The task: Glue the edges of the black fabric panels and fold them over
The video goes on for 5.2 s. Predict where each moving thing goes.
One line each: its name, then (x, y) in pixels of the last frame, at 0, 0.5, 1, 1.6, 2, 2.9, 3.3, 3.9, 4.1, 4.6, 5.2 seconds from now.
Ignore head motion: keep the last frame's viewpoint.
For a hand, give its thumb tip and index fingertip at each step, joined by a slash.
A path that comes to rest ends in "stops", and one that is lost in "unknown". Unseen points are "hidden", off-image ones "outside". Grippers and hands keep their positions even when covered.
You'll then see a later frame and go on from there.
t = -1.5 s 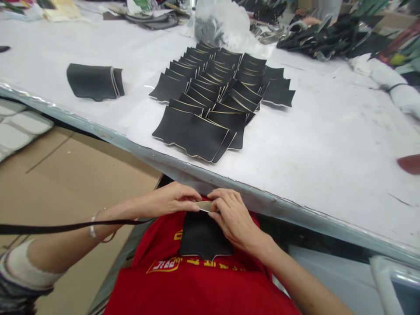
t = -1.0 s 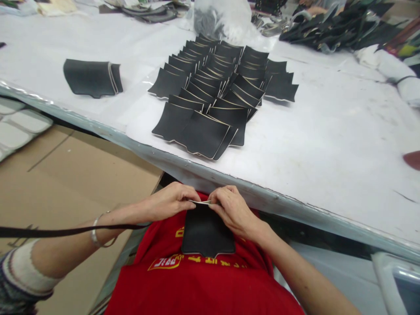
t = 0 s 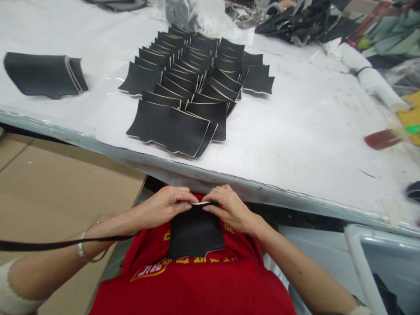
black fabric panel: (196, 233) (198, 233) (200, 229) (197, 231) (187, 225) (29, 68) (35, 74) stops
black fabric panel: (138, 80) (138, 80) (138, 80) (138, 80) (138, 80) (138, 80) (145, 79) (90, 2) (199, 161) (205, 212) (200, 219)
left hand: (193, 205)/(199, 209) (202, 203)/(201, 211) (194, 204)/(194, 208) (189, 202)/(192, 205) (182, 192)/(182, 193) (76, 71)/(46, 58) (148, 84)/(132, 77) (80, 3)/outside (192, 140)/(192, 135) (205, 185)/(202, 193) (201, 187)/(199, 190)
right hand: (203, 209)/(201, 205) (207, 207)/(207, 208) (214, 201)/(214, 207) (193, 205)/(192, 207) (208, 196)/(207, 206) unknown

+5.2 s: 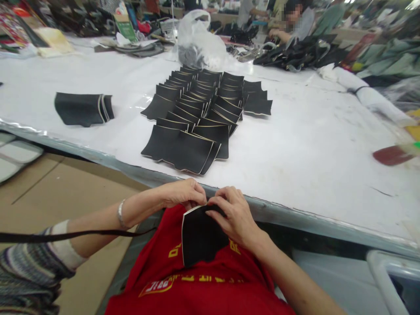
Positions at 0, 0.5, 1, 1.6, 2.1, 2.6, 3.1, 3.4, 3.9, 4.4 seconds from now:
black fabric panel: (203, 236) (200, 239) (201, 240) (205, 239) (206, 239) (206, 240) (207, 239) (208, 238) (207, 246) (206, 244)
left hand: (205, 204)/(203, 207) (196, 204)/(197, 209) (202, 204)/(198, 212) (194, 213)/(198, 216) (196, 212)/(199, 219) (204, 213)/(206, 220) (204, 212)/(209, 217) (204, 212)/(208, 216) (216, 217)/(211, 222) (200, 215)/(199, 219)
right hand: (209, 210)/(208, 205) (204, 223)/(210, 224) (207, 222)/(213, 225) (208, 214)/(210, 218) (206, 212)/(209, 216) (210, 212)/(213, 213) (213, 214)/(212, 215) (220, 212)/(220, 215) (220, 213)/(222, 220) (219, 213)/(217, 221)

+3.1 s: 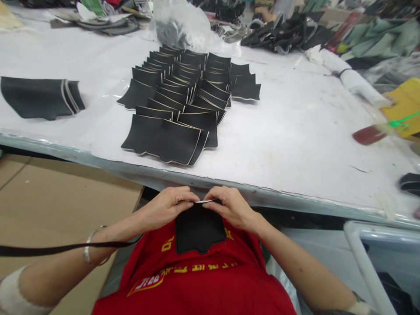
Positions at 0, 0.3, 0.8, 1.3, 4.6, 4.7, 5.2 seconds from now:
black fabric panel: (199, 228) (201, 227) (200, 235) (200, 233) (36, 97) stops
black fabric panel: (136, 95) (136, 95) (136, 95) (136, 95) (52, 31) outside (209, 213)
left hand: (195, 203)/(201, 207) (195, 202)/(199, 206) (207, 206)/(203, 212) (191, 206)/(191, 210) (65, 46)/(58, 48) (35, 16)/(21, 11) (203, 192)/(203, 192)
right hand: (204, 204)/(203, 205) (212, 202)/(211, 204) (211, 202)/(214, 209) (210, 203)/(209, 210) unknown

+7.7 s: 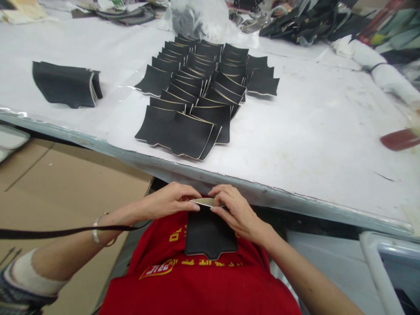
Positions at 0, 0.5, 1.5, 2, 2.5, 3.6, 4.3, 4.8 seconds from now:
left hand: (200, 204)/(203, 204) (197, 206)/(201, 210) (209, 207)/(212, 213) (215, 208)/(213, 215) (215, 207)/(213, 214) (201, 208)/(200, 208) (204, 203)/(199, 211) (197, 206)/(197, 206)
right hand: (213, 206)/(217, 211) (211, 205)/(216, 209) (215, 210)/(215, 208) (219, 210)/(221, 211) (224, 211)/(224, 210) (219, 208)/(216, 208) (213, 209)/(211, 212) (229, 212)/(225, 213)

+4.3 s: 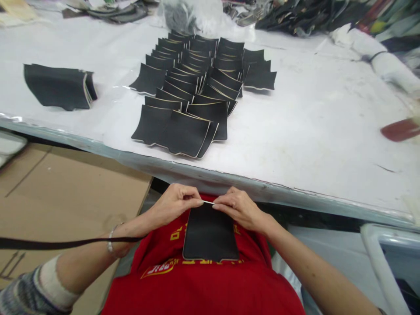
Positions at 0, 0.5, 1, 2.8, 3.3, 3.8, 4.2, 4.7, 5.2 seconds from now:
black fabric panel: (210, 233) (208, 232) (203, 219) (73, 74) (74, 77) stops
black fabric panel: (148, 80) (148, 80) (148, 80) (148, 80) (152, 84) (116, 5) (218, 201) (212, 224) (207, 228)
stack of folded black panels: (61, 88) (61, 88) (61, 88) (78, 80) stops
left hand: (203, 202)/(198, 210) (196, 205)/(196, 205) (194, 208)/(200, 195) (63, 61)/(63, 61) (152, 82)/(142, 72) (121, 6)/(122, 6) (214, 171)/(212, 175) (213, 192)/(209, 198) (209, 196)/(201, 199)
right hand: (212, 207)/(210, 210) (228, 209)/(224, 210) (229, 198)/(223, 202) unknown

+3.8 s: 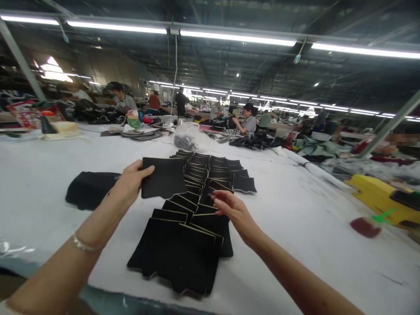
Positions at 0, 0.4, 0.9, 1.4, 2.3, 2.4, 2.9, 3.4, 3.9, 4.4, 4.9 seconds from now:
black fabric panel: (163, 178) outside outside outside outside outside outside outside outside outside outside
left hand: (165, 174)/(163, 169) outside outside outside outside outside outside outside outside outside outside
right hand: (214, 201)/(213, 195) outside outside outside outside outside outside outside outside outside outside

